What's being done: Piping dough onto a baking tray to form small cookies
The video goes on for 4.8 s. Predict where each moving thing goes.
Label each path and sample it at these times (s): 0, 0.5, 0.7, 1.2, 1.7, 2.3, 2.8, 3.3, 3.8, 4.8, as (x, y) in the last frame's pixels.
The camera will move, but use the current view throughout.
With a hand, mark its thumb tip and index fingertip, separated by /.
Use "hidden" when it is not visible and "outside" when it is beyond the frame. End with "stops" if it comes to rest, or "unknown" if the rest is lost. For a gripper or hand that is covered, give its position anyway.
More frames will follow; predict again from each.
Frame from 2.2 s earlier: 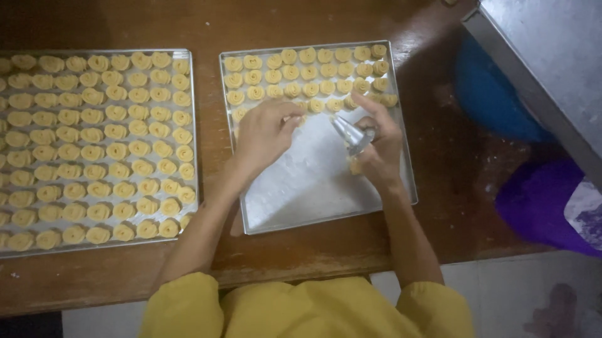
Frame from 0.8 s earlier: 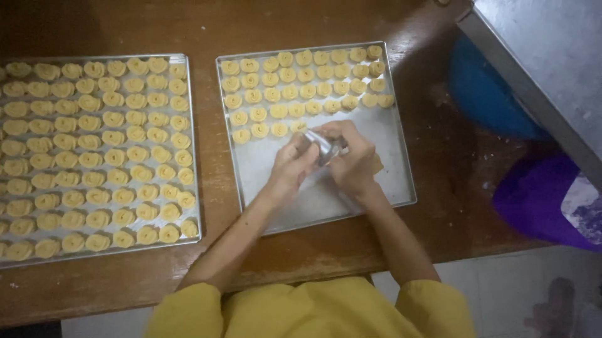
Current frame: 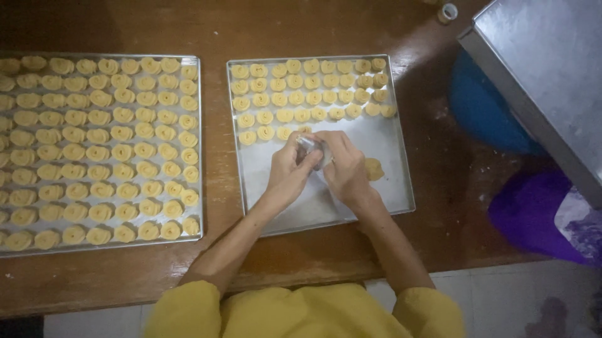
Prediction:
metal piping nozzle: (311, 149) (300, 144) (295, 140) (297, 141) (289, 139) (298, 141) (299, 142) (297, 142) (296, 142) (301, 142)
left hand: (320, 153)/(319, 141) (299, 135)/(303, 130) (292, 134)/(299, 129) (286, 132)/(300, 130) (280, 128)/(294, 123) (299, 138)/(307, 121) (299, 137)/(315, 129) (296, 135)/(311, 131) (293, 136)/(310, 132) (297, 141)/(312, 138)
right hand: (330, 156)/(317, 133) (316, 164)/(313, 123) (307, 166)/(314, 123) (316, 153)/(333, 116) (304, 161)/(311, 133) (319, 157)/(325, 132) (312, 153)/(312, 135) (310, 155)/(307, 136) (305, 152)/(303, 135) (313, 153)/(312, 145)

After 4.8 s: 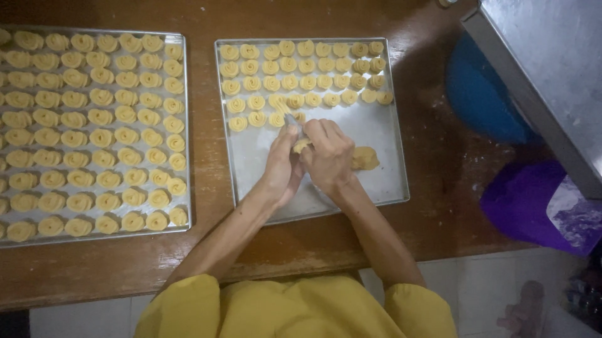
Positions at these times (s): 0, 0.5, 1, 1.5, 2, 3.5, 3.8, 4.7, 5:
metal piping nozzle: (295, 130) (301, 131) (347, 129) (325, 140) (311, 152) (355, 125) (354, 124) (349, 125) (343, 126)
dough rosette cookie: (283, 109) (284, 113) (316, 110) (301, 135) (286, 111) hidden (320, 113) stops
left hand: (291, 128)/(306, 125) (297, 128)/(311, 118) (301, 140)/(299, 135) (300, 132)/(301, 126) (269, 105)/(272, 102) (317, 116)/(321, 112) (313, 108)/(329, 95) (306, 113)/(316, 110) (313, 120)/(322, 109)
right hand: (308, 141)/(307, 133) (311, 138)/(309, 126) (346, 124)/(351, 114) (329, 136)/(329, 123) (307, 154)/(307, 114) (354, 117)/(362, 85) (353, 120)/(359, 88) (347, 120)/(352, 93) (343, 122)/(345, 101)

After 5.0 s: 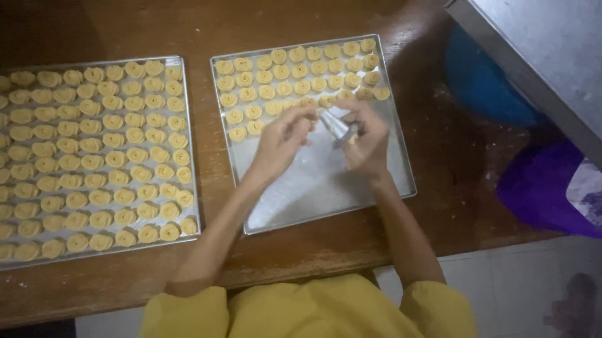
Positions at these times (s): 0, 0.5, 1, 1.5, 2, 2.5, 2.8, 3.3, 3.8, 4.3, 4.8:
metal piping nozzle: (338, 127) (303, 141) (299, 141) (285, 138) (303, 140) (297, 137) (300, 144) (296, 142) (281, 140) stops
left hand: (308, 123)/(316, 113) (308, 141)/(311, 132) (305, 139)/(308, 131) (283, 128)/(293, 127) (320, 169)/(307, 129) (308, 154)/(302, 127) (324, 168)/(304, 121) (317, 166)/(294, 115) (294, 146)/(276, 114) (270, 126)/(285, 114) (286, 132)/(295, 127)
right hand: (337, 122)/(336, 102) (314, 136)/(316, 122) (321, 141)/(308, 117) (300, 155)/(302, 113) (320, 148)/(319, 124) (311, 156)/(310, 119) (310, 160)/(311, 116) (312, 155)/(309, 116) (302, 157)/(300, 120) (310, 150)/(301, 139) (306, 153)/(299, 143)

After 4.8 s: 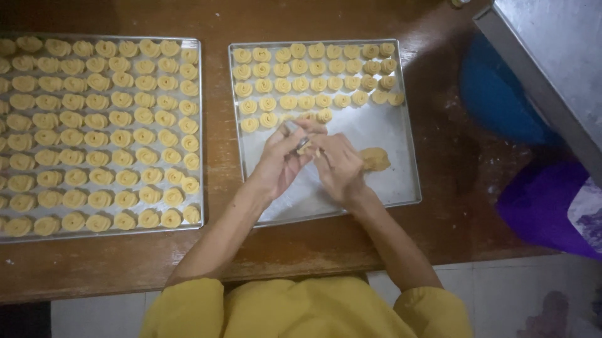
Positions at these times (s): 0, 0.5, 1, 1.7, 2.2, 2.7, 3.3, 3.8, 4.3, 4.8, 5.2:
metal piping nozzle: (297, 137) (305, 140) (300, 138) (294, 134) (299, 134) (294, 135) (294, 135) (296, 133) (300, 132) (304, 133) (347, 130)
dough rosette cookie: hidden hidden hidden hidden hidden hidden hidden (285, 112) (287, 108) (289, 112) (318, 113)
left hand: (300, 127)/(308, 123) (312, 145)/(316, 133) (303, 128)/(311, 128) (280, 118)/(297, 115) (307, 138)/(314, 115) (296, 125)/(310, 121) (298, 129)/(313, 122) (299, 130)/(310, 122) (302, 131)/(316, 123) (306, 135)/(316, 130) (325, 147)/(333, 128)
right hand: (318, 151)/(313, 139) (304, 167)/(319, 108) (313, 156)/(330, 105) (312, 153)/(309, 136) (309, 154)/(309, 126) (303, 162)/(304, 125) (311, 147)/(305, 132) (308, 146)/(302, 130) (310, 143)/(311, 136) (313, 142)/(316, 139) (355, 127)/(352, 124)

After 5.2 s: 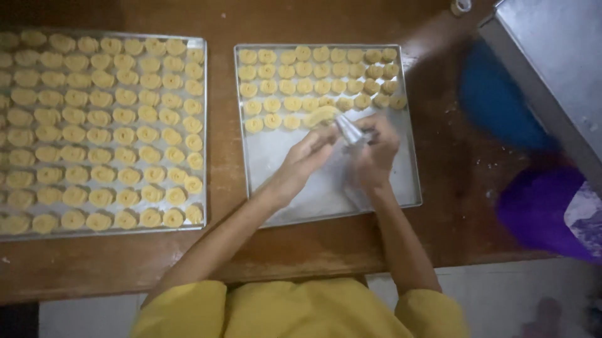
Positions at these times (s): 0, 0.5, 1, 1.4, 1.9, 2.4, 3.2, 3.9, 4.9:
metal piping nozzle: (351, 131) (339, 147) (337, 152) (334, 156) (320, 165) (316, 167) (396, 129) (381, 132) (329, 139)
dough rosette cookie: (322, 115) (316, 132) (309, 150) (306, 127) (303, 131) (309, 142) (349, 119) hidden (345, 117)
left hand: (329, 147)/(337, 129) (314, 136)/(322, 126) (312, 139)/(313, 137) (290, 119)/(292, 118) (287, 120)/(291, 121) (307, 132)/(305, 128) (346, 115)/(351, 113) (347, 118)/(358, 108) (334, 138)/(339, 131)
right hand: (359, 129)/(355, 125) (334, 143)/(340, 138) (334, 148)/(340, 143) (337, 149)/(331, 124) (315, 165)/(319, 127) (318, 166)/(316, 128) (393, 118)/(408, 96) (377, 124)/(381, 110) (350, 147)/(349, 124)

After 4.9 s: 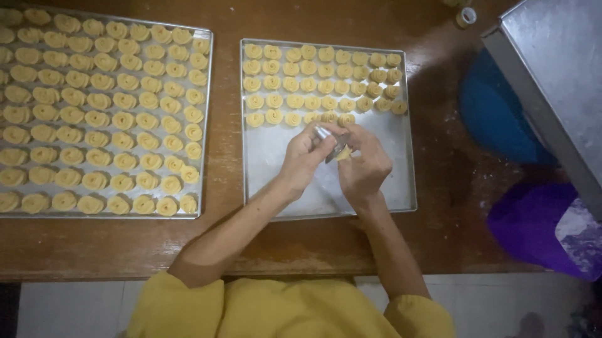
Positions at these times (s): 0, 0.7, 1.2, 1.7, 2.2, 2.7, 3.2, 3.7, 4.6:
metal piping nozzle: (328, 140) (316, 137) (321, 138) (312, 131) (309, 130) (311, 133) (313, 141) (314, 139) (309, 136)
lump of yellow dough: (379, 163) (379, 163) (379, 163) (379, 163) (368, 168) (356, 159) (339, 167) (345, 158) (334, 148)
left hand: (333, 139)/(339, 133) (307, 123)/(321, 125) (330, 164)/(328, 131) (319, 151)/(316, 118) (315, 146)/(314, 116) (324, 145)/(318, 121) (332, 161)/(318, 119) (328, 158)/(322, 119) (323, 152)/(316, 115)
right hand: (349, 149)/(350, 126) (324, 151)/(340, 115) (331, 152)/(341, 139) (322, 154)/(325, 138) (371, 174)/(362, 147) (350, 168)/(358, 142) (327, 174)/(329, 143) (345, 160)/(346, 148) (371, 165)/(368, 150)

